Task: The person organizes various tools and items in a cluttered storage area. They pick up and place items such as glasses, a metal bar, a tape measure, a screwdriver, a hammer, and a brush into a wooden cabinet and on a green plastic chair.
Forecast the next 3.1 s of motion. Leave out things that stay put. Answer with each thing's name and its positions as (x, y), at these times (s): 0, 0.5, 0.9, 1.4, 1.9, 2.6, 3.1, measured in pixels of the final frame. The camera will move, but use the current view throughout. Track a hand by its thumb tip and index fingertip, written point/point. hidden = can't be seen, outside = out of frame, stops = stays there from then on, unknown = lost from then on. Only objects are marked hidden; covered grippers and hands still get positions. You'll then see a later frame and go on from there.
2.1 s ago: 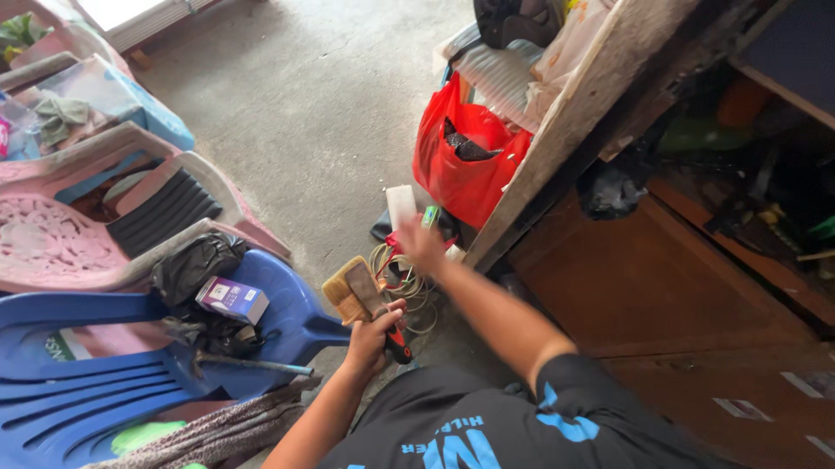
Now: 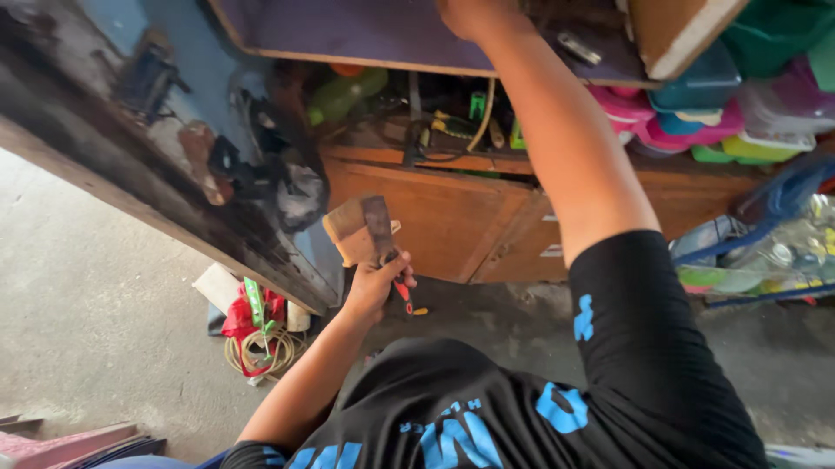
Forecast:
paintbrush and red-handled scraper bunch: (369, 241) (331, 131) (346, 199) (315, 270) (273, 420) outside outside
green and chrome staple gun: hidden outside outside (390, 29) (249, 406) outside outside
left hand: (405, 256)/(404, 259) (381, 150)/(373, 132) (387, 210)/(387, 214) (361, 271)/(363, 278) (303, 398)/(309, 391) outside outside

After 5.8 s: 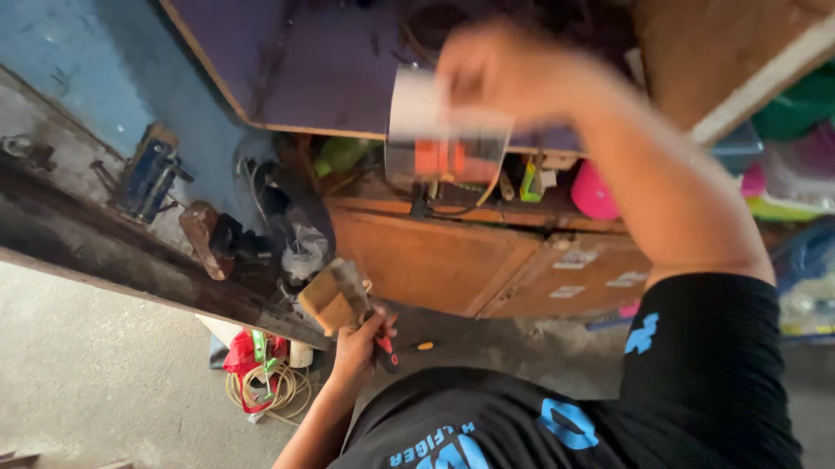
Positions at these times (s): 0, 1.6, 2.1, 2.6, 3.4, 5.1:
paintbrush and red-handled scraper bunch: (343, 305) (337, 328) (354, 315) (331, 330) (346, 316) (336, 297)
small orange, black and white packet: (446, 130) (420, 340) stops
curved beige cable piece: hidden hidden (447, 274) (415, 281) (443, 389) (443, 389)
left hand: (379, 313)/(383, 314) (372, 334)/(375, 334) (385, 322)/(381, 314) (362, 331)/(358, 330) (383, 337)/(383, 340) (380, 304)/(380, 303)

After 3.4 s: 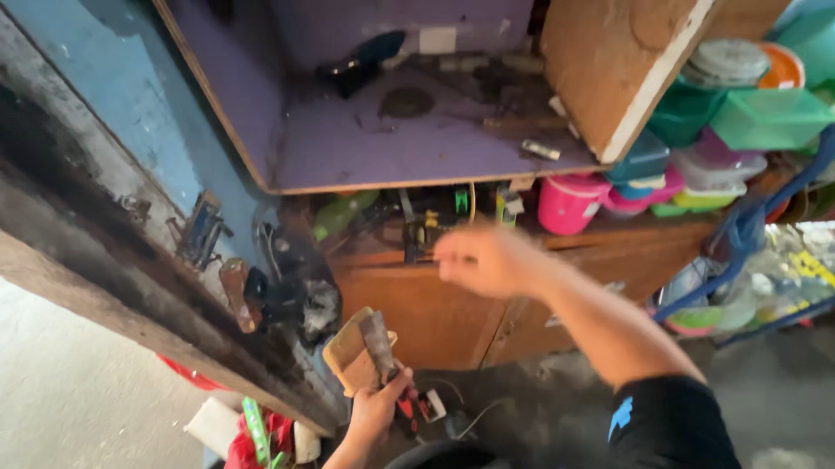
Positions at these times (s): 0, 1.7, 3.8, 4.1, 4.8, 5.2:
paintbrush and red-handled scraper bunch: (367, 360) (356, 341) (326, 387) (314, 423) outside outside
long clear plastic package with black contents: (438, 43) hidden (374, 345) (359, 383) (366, 462) outside
black bar-shaped tool: (359, 65) hidden hidden (399, 166) (397, 401) (399, 462)
left hand: (405, 373)/(405, 377) (397, 339)/(396, 339) (386, 370)/(377, 364) (373, 403)/(365, 399) outside/(360, 459) outside

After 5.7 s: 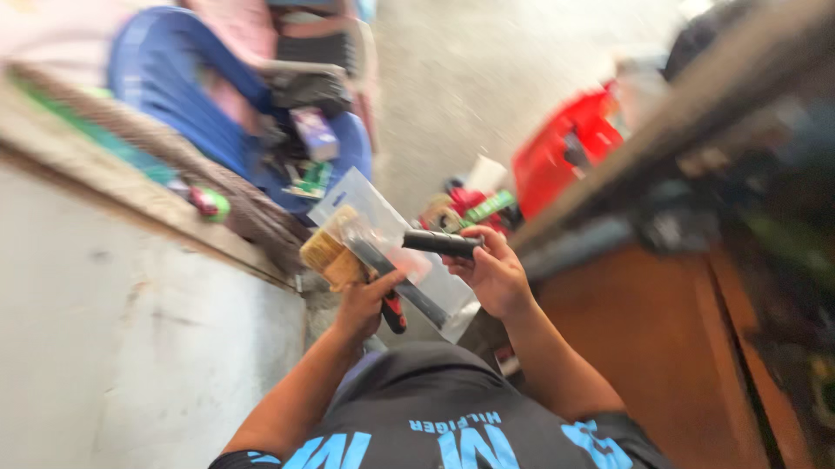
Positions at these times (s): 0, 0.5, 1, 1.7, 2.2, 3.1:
paintbrush and red-handled scraper bunch: (346, 261) (220, 214) (174, 205) (186, 262) (182, 201) (451, 208)
long clear plastic package with black contents: (395, 254) (277, 191) (231, 159) (235, 193) (243, 159) (534, 224)
black bar-shaped tool: (441, 244) (313, 173) outside outside hidden hidden
left hand: (399, 277)/(395, 255) (286, 209)/(284, 198) (238, 173)/(221, 164) (241, 207)/(211, 205) (254, 177)/(247, 172) (494, 259)/(496, 243)
right hand: (479, 251)/(466, 233) (354, 182)/(341, 160) (159, 14)/outside outside (227, 63)/(199, 31) (519, 280)/(521, 280)

